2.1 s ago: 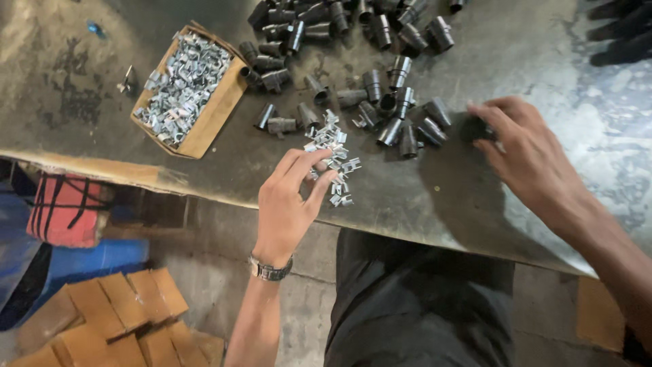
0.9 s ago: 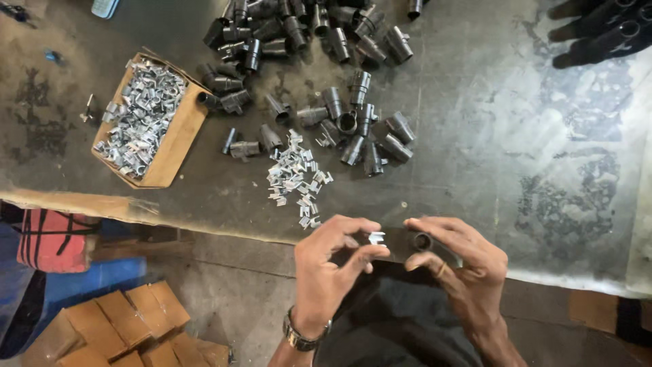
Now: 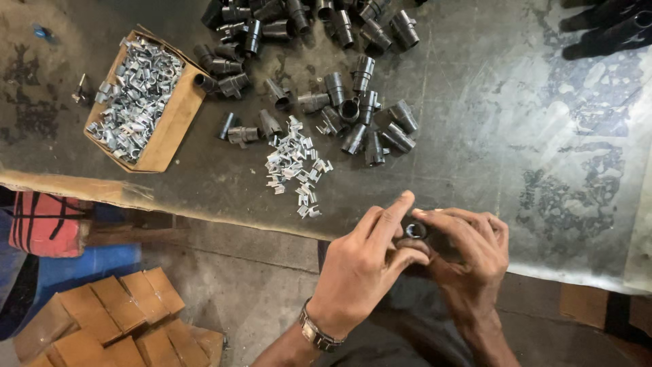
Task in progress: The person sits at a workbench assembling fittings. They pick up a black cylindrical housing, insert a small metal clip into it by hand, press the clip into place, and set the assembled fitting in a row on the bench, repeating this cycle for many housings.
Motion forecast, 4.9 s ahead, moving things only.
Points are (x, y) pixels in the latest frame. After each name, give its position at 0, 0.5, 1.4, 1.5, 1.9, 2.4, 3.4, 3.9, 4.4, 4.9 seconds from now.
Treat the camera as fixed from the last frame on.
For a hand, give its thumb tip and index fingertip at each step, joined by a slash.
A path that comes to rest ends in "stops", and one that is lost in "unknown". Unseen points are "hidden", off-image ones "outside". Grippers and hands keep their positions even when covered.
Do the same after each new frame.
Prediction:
black cylindrical housing: (415, 231) (417, 228) (509, 173) stops
black cylindrical housing: (374, 148) (374, 148) (374, 148) (379, 142) (409, 200) (415, 235) (410, 232) (412, 230) (410, 230) (415, 225)
small silver metal clip: hidden hidden hidden hidden (345, 181) (383, 241) (399, 230) (396, 228) (400, 234) (414, 225)
left hand: (421, 253)/(409, 207) (418, 241)/(418, 211) (330, 181)/(327, 159) (325, 184)/(317, 160) (344, 189)/(344, 170) (379, 234)/(384, 229) (390, 233)/(401, 224) (397, 241)/(396, 212) (406, 246)/(400, 228) (420, 239)/(415, 208)
right hand: (410, 243)/(422, 215) (417, 236)/(429, 217) (364, 185)/(371, 148) (367, 181)/(374, 151) (409, 221)/(411, 191) (409, 245)/(423, 223) (405, 241)/(426, 230) (406, 240)/(427, 228) (411, 240)/(426, 231) (418, 232)/(434, 223)

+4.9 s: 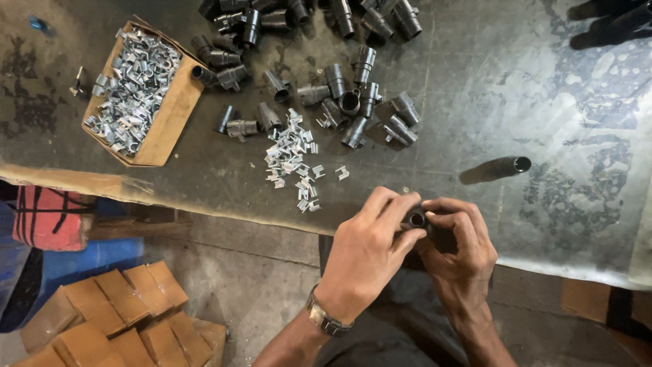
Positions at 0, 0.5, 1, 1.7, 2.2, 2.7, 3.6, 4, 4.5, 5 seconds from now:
black cylindrical housing: (417, 219) (447, 163) stops
black cylindrical housing: (354, 131) (354, 131) (359, 139) (388, 215) (385, 218) (383, 213) (386, 213) (386, 211) (390, 209) (428, 171)
small silver metal clip: hidden hidden (314, 169) (360, 214) (378, 221) (377, 217) (382, 214) (382, 212) hidden hidden
left hand: (421, 233)/(416, 203) (388, 180)/(378, 152) (319, 180)/(313, 159) (361, 225)/(357, 202) (380, 234)/(371, 215) (381, 228)/(372, 210) (389, 225)/(382, 208) (387, 220)/(383, 204) (384, 222)/(390, 187) (429, 187)/(424, 156)
right hand: (419, 226)/(435, 217) (413, 228)/(423, 217) (360, 163)/(344, 134) (387, 224)/(392, 194) (389, 226)/(392, 200) (392, 226)/(394, 198) (396, 223)/(397, 198) (398, 222)/(399, 195) (396, 220)/(400, 195) (438, 225)/(464, 213)

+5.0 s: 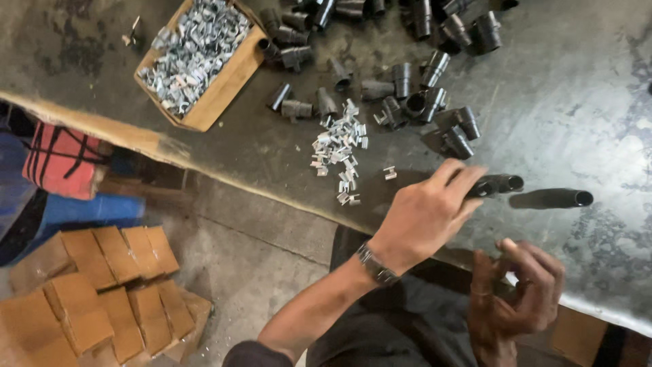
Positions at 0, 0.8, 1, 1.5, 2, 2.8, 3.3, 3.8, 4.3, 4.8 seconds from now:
black cylindrical housing: (480, 189) (482, 187) (482, 187) (484, 186) (484, 186) (484, 186) (532, 167) (557, 162) stops
black cylindrical housing: (456, 143) (459, 141) (441, 150) (433, 246) (430, 248) (439, 210) (528, 186) (551, 182) stops
black cylindrical housing: (467, 122) (467, 122) (467, 122) (467, 122) (467, 122) (467, 122) (467, 122) (467, 122) (439, 145) (438, 165)
small silver metal clip: hidden (384, 197) (354, 205) (401, 226) (419, 248) hidden hidden hidden hidden hidden
left hand: (474, 204)/(476, 172) (386, 205)/(377, 192) (379, 207)/(365, 199) (402, 241)/(401, 218) (421, 259)/(418, 239) (443, 227)/(440, 204) (517, 200)/(521, 147) (406, 136)/(404, 96) (353, 148)/(354, 128) (382, 164)/(379, 160)
right hand: (472, 244)/(504, 236) (440, 161)/(449, 130) (433, 167)/(443, 135) (413, 241)/(435, 214) (429, 256)/(441, 238) (441, 248)/(470, 211) (537, 238)/(634, 210) (445, 207)/(462, 162) (436, 179)/(436, 151) (429, 190)/(434, 155)

